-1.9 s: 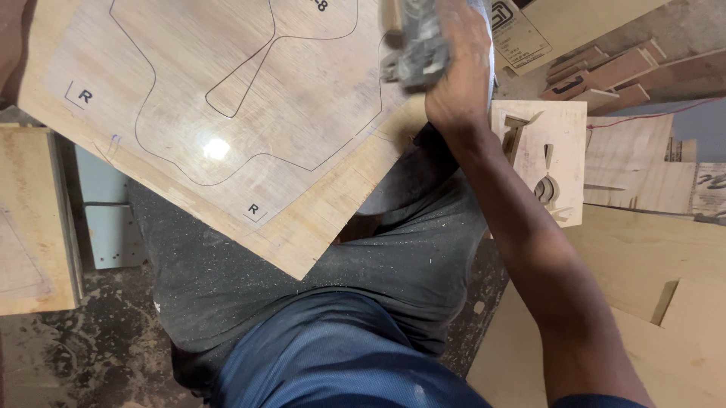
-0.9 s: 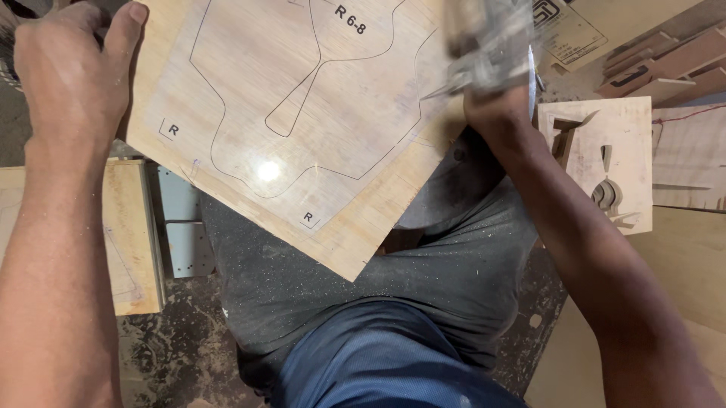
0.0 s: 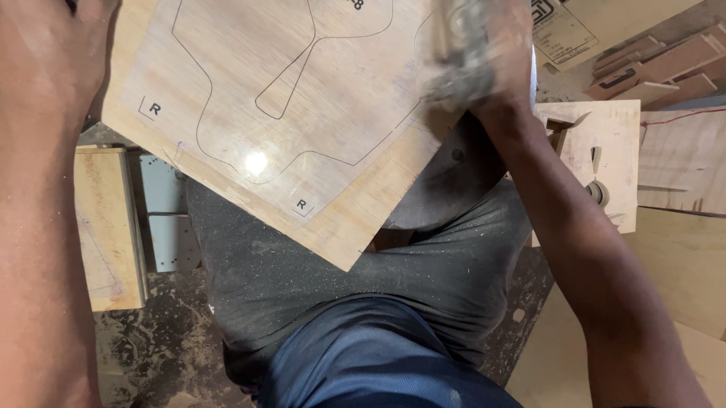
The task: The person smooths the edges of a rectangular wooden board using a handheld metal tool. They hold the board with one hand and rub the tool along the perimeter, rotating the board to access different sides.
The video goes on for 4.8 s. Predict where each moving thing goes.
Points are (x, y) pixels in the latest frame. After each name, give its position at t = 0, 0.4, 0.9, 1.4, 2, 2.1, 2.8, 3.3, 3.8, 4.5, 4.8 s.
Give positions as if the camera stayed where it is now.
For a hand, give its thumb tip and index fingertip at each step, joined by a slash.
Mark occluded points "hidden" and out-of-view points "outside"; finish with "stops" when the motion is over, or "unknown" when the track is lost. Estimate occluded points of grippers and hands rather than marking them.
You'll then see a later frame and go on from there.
plywood board with R 6-8 template: (314, 40) (315, 41) (316, 66) (316, 126) (318, 118) (319, 117) (317, 112) (320, 104) (315, 99) (314, 103) (310, 109)
left hand: outside (141, 18)/(122, 35) (158, 100)/(153, 96) (203, 233)/(209, 212) (205, 226)/(207, 205) (206, 226)/(207, 204) (205, 224)/(207, 204) (207, 215)/(213, 194) (202, 212)/(208, 190) (211, 216)/(218, 197) (210, 223)/(206, 202)
right hand: (474, 23)/(471, 7) (472, 56)/(483, 31) (451, 117)/(467, 81) (456, 94)/(457, 66) (457, 86)/(452, 68) (459, 85)/(454, 64) (460, 81)/(453, 54) (465, 79)/(456, 66) (457, 70)/(465, 40) (460, 63)/(454, 46) (457, 64)/(454, 37)

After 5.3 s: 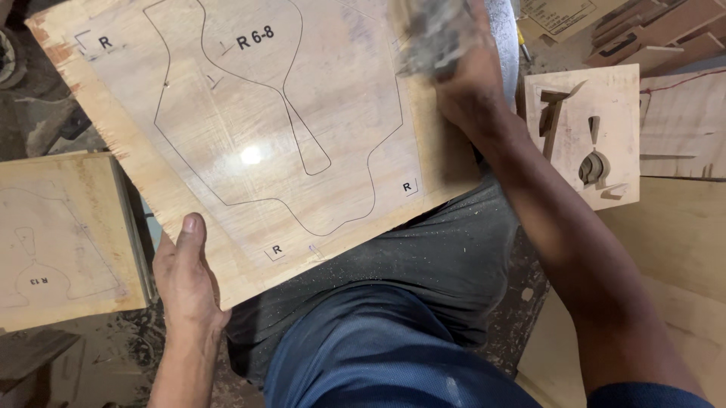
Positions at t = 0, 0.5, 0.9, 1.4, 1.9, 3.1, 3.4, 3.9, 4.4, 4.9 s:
plywood board with R 6-8 template: (282, 92) (283, 89) (282, 84) (280, 81) (277, 76) (273, 68) (270, 64) (257, 63) (270, 123) (294, 167)
left hand: (192, 217)/(193, 198) (190, 214)/(195, 194) (187, 213)/(197, 194) (187, 211)/(199, 192) (186, 212)/(199, 193) (180, 203)/(191, 183) (177, 202)/(188, 180) (191, 209)/(200, 190) (278, 267)/(290, 266) (351, 286)/(371, 298)
right hand: (434, 69)/(431, 30) (427, 47)/(426, 17) (464, 24)/(452, 19) (435, 38)/(431, 38) (426, 31)/(421, 25) (431, 22)/(433, 2) (435, 20)/(432, 12) (430, 88)/(440, 62) (429, 62)/(430, 59) (414, 57)/(414, 39)

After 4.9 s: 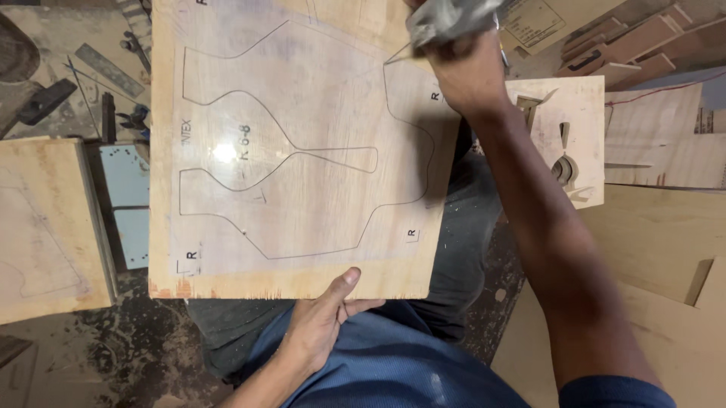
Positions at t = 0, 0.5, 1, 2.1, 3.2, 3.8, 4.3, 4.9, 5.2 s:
plywood board with R 6-8 template: (296, 151) (299, 148) (298, 145) (289, 132) (283, 99) (278, 53) (287, 34) (301, 27) (306, 18)
left hand: (351, 271)/(367, 285) (355, 265)/(365, 281) (357, 263)/(366, 276) (349, 255)/(362, 267) (316, 235)/(297, 229) (263, 192)/(258, 181) (207, 138)/(198, 118) (167, 68)/(171, 44) (170, 65)/(175, 45)
right hand: (419, 47)/(419, 30) (422, 35)/(415, 30) (430, 25)/(424, 19) (420, 37)/(420, 28) outside/(449, 4) (461, 29)/(451, 24) (462, 42)/(455, 23) (469, 53)/(470, 19) (471, 57)/(466, 30)

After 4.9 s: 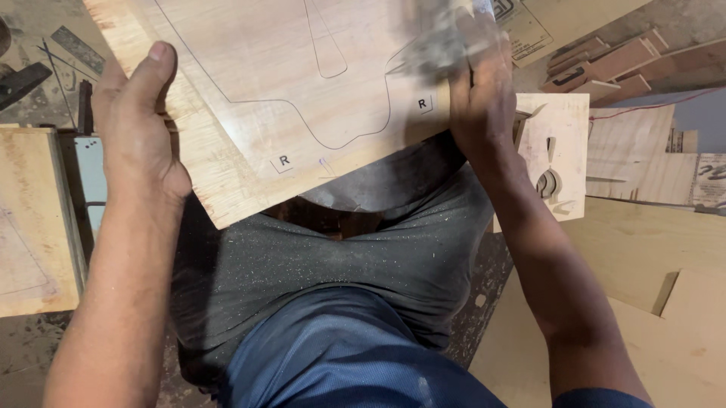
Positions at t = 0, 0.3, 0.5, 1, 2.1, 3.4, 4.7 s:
plywood board with R 6-8 template: (304, 23) (310, 14) (309, 14) (311, 15) (301, 8) (263, 30) (227, 28)
left hand: (165, 53)/(170, 29) (168, 51)/(174, 31) (161, 35)/(174, 19) (142, 6)/(161, 1) (134, 17)/outside (134, 75)/(90, 43) (107, 61)/(71, 38)
right hand: (465, 61)/(468, 28) (467, 65)/(464, 38) (464, 66)/(462, 41) (460, 57)/(462, 23) (461, 14)/(457, 1) (371, 106)/(422, 52) (381, 105)/(413, 54)

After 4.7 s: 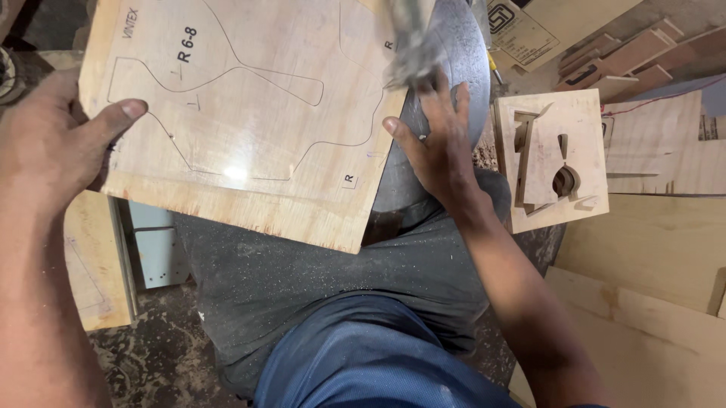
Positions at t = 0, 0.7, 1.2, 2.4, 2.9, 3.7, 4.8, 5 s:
plywood board with R 6-8 template: (238, 67) (244, 127) (251, 130) (259, 145) (264, 153) (259, 141) (246, 81) (250, 76)
left hand: (135, 107)/(105, 89) (164, 204)/(159, 191) (174, 213)/(175, 194) (198, 239)/(200, 225) (208, 249)/(208, 232) (193, 239)/(193, 220) (137, 142)/(147, 131) (136, 137)/(146, 127)
right hand: (385, 123)/(412, 72) (402, 117)/(405, 86) (406, 98)/(411, 102) (412, 98)/(406, 85) (412, 94)/(415, 110) (411, 90)/(403, 74) (412, 98)/(409, 76) (416, 99)/(412, 86)

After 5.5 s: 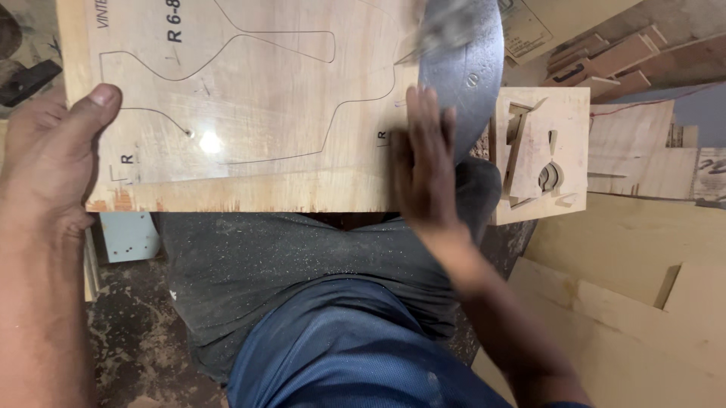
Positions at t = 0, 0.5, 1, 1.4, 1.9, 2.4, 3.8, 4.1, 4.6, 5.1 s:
plywood board with R 6-8 template: (242, 33) (239, 29) (237, 37) (240, 77) (259, 111) (274, 125) (293, 152) (300, 159) (310, 175) (318, 186)
left hand: (113, 96)/(123, 83) (107, 88)/(125, 77) (116, 108)/(130, 94) (152, 169)/(163, 155) (212, 218)/(187, 194) outside (104, 51)/(96, 84) (106, 86)/(102, 115) (122, 136)/(133, 165) (138, 177)/(166, 191)
right hand: (400, 137)/(409, 103) (399, 137)/(410, 97) (401, 133)/(409, 93) (412, 127)/(416, 94) (420, 119)/(429, 86) (434, 121)/(438, 87) (441, 97)/(438, 74) (448, 88)/(437, 77) (443, 79)/(435, 69) (441, 69)/(436, 73)

